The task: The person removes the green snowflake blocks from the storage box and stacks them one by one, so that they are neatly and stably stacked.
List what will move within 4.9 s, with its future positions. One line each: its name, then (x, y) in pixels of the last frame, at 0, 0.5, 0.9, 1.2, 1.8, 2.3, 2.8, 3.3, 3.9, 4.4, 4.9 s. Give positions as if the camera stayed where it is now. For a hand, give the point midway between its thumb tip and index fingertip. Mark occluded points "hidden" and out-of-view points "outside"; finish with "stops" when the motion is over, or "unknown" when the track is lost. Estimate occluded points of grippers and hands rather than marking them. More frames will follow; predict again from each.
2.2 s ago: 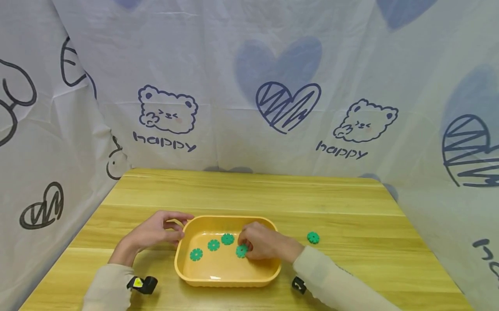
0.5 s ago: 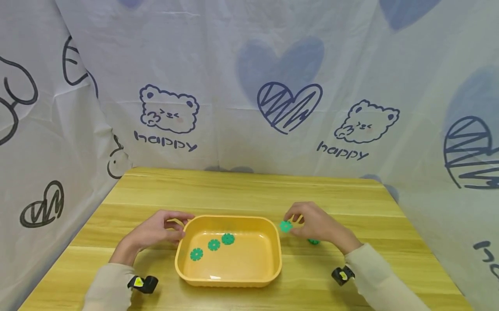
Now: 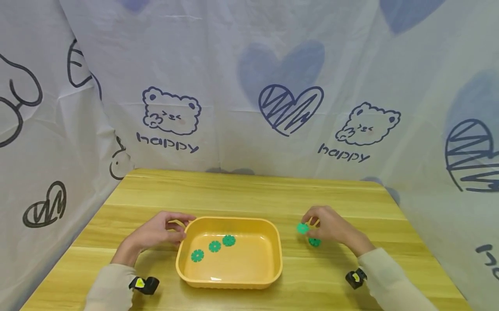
green snowflake block: (302, 228) (312, 231) (315, 236) stops
right hand: (299, 225) (308, 229) (311, 232) (311, 233) (310, 237) (311, 237) (310, 237) (310, 237) (310, 237) (303, 230) (278, 230)

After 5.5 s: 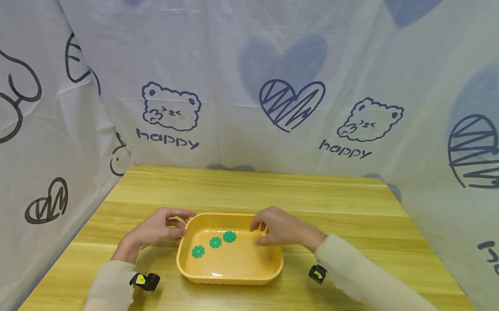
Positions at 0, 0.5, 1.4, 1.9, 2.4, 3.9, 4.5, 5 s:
right hand: (252, 233) (238, 233) (230, 233) (231, 236) (233, 238) (227, 239) (230, 232) (236, 227)

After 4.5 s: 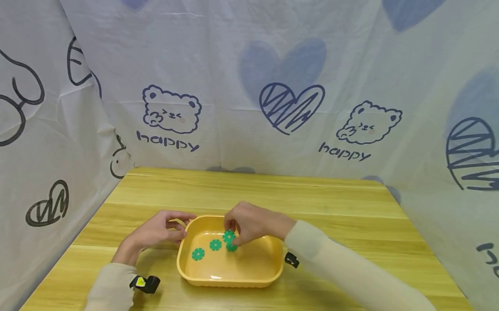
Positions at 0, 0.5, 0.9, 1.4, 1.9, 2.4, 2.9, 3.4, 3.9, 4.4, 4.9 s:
green snowflake block: (229, 237) (236, 232) (246, 229) (260, 226) (277, 222) (295, 222) (310, 224) (318, 230) (318, 234) stops
right hand: (230, 234) (237, 229) (246, 226) (260, 223) (275, 220) (292, 220) (306, 223) (313, 227) (313, 231) stops

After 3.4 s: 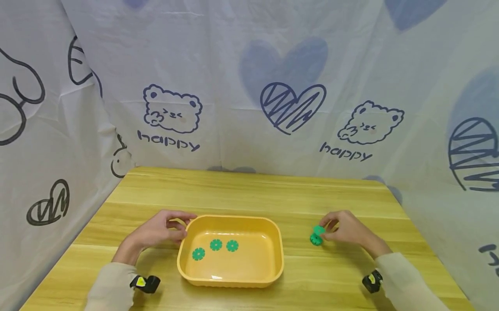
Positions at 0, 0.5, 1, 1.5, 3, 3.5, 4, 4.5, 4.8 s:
right hand: (314, 228) (314, 232) (312, 234) (311, 234) (309, 226) (282, 225) (256, 228) (237, 235) (230, 240)

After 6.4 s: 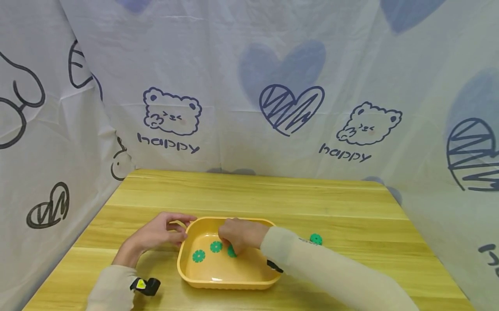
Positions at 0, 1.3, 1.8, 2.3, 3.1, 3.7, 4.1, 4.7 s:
green snowflake block: (232, 251) (235, 236) (245, 231) (267, 221) (310, 225) (317, 233) (317, 237) (316, 238)
right hand: (233, 243) (236, 233) (246, 228) (266, 220) (305, 223) (312, 231) (312, 234) (311, 236)

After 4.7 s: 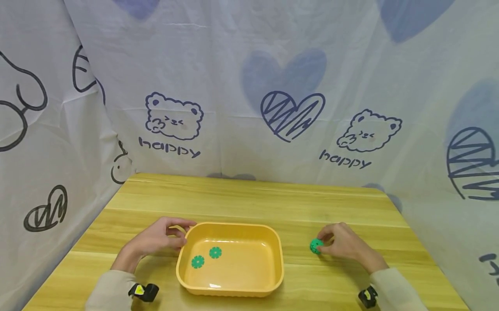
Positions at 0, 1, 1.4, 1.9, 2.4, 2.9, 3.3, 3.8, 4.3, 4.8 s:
right hand: (311, 242) (310, 242) (309, 238) (289, 230) (247, 233) (224, 240) (216, 246) (217, 247) (218, 251) (218, 253)

